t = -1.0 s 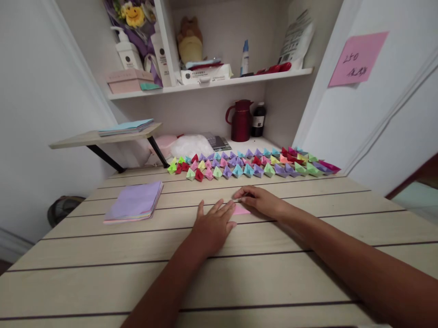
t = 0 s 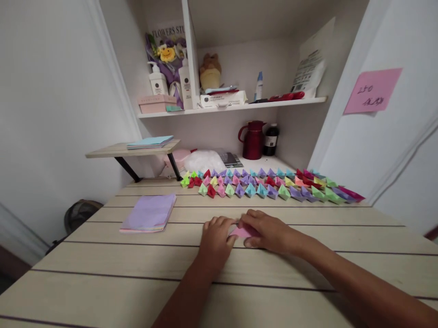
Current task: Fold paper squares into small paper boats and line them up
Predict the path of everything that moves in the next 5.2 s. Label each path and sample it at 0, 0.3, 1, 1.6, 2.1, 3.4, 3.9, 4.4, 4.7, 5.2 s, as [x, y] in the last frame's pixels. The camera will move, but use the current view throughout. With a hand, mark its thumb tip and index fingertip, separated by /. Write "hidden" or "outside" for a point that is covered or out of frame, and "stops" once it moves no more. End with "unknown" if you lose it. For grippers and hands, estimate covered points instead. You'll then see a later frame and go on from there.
pink folded paper: [241, 233] [238, 228] [253, 206] [244, 207] [249, 213] [259, 221] [248, 234] [246, 238] [248, 239] [250, 240]
left hand: [235, 237]/[238, 226] [235, 230]/[237, 229] [232, 199]/[234, 203] [242, 208]/[240, 212] [244, 210]/[244, 219] [251, 219]/[253, 226] [234, 226]/[236, 219] [244, 243]/[240, 234] [245, 244]/[242, 237] [246, 238]/[243, 238]
right hand: [249, 243]/[244, 231] [245, 231]/[246, 230] [257, 200]/[259, 212] [250, 204]/[248, 212] [260, 199]/[247, 213] [255, 223]/[259, 216] [255, 232]/[253, 230] [253, 235]/[250, 232] [259, 239]/[250, 235] [257, 244]/[253, 240]

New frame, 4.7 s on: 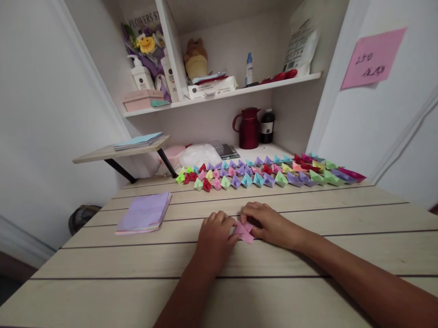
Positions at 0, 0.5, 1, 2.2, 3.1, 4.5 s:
left hand: [240, 236]/[237, 230] [240, 230]/[238, 230] [243, 235]/[239, 226] [248, 242]/[250, 232] [243, 225]/[247, 228] [240, 223]/[241, 217]
right hand: [255, 229]/[245, 226] [251, 235]/[247, 231] [255, 234]/[245, 224] [250, 221]/[244, 218] [255, 222]/[252, 225] [253, 221]/[250, 212]

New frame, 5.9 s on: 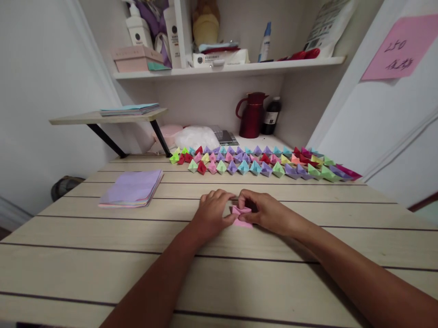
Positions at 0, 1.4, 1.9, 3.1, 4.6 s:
pink folded paper: [241, 217] [235, 202] [228, 204] [232, 209] [224, 206]
left hand: [235, 217]/[236, 202] [233, 200]/[231, 203] [225, 211]/[225, 201] [227, 213]/[233, 212] [220, 209]/[222, 202]
right hand: [244, 217]/[244, 212] [237, 208]/[239, 209] [232, 206]/[232, 208] [238, 215]/[235, 215] [235, 208]/[232, 210]

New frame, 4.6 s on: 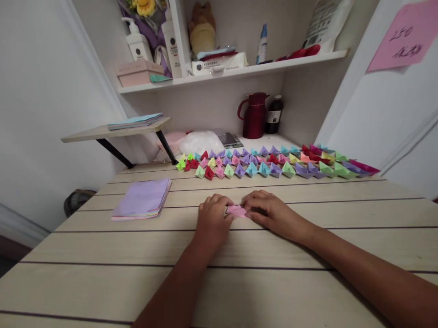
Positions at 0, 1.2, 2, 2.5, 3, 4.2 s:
left hand: [232, 215]/[234, 208] [239, 222]/[242, 214] [239, 209]/[237, 214] [239, 209]/[234, 214] [238, 211]/[233, 205] [235, 215]/[240, 213]

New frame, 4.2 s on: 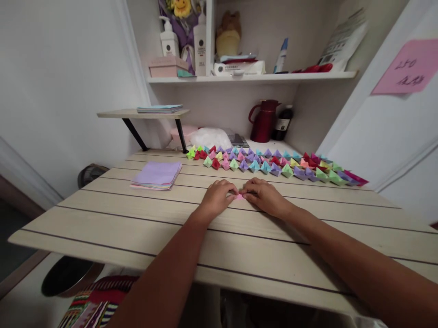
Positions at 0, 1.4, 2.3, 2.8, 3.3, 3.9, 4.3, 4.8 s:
pink folded paper: [240, 196] [234, 192] [238, 192] [240, 197] [239, 197] [236, 186] [234, 183] [239, 185]
left hand: [235, 197]/[239, 196] [233, 191]/[236, 194] [234, 195]/[238, 196] [232, 196]/[236, 196] [233, 196]/[236, 191] [234, 189]/[233, 190] [234, 187]/[235, 174] [241, 189]/[240, 190]
right hand: [245, 195]/[239, 195] [238, 192]/[235, 194] [239, 195]/[237, 189] [239, 192]/[241, 192] [240, 191]/[239, 186] [238, 190]/[238, 176] [241, 186]/[242, 187] [242, 188]/[245, 189]

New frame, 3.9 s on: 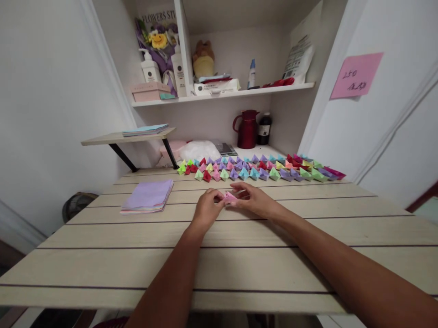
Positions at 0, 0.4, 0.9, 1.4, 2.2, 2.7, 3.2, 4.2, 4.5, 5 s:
pink folded paper: [229, 198] [226, 196] [231, 197] [241, 193] [232, 192] [236, 187] [233, 189] [237, 197] stops
left hand: [227, 202]/[226, 202] [227, 199]/[226, 186] [234, 201]/[233, 202] [242, 201]/[236, 180] [232, 192]/[231, 191] [235, 191]/[233, 194] [231, 191]/[228, 193] [235, 194]/[237, 197] stops
right hand: [231, 202]/[230, 187] [233, 198]/[235, 198] [234, 200]/[237, 201] [240, 189]/[239, 194] [237, 194]/[239, 201] [239, 190]/[243, 196] [239, 186]/[242, 197] [242, 192]/[237, 189] [240, 197]/[234, 190] [240, 197]/[235, 195]

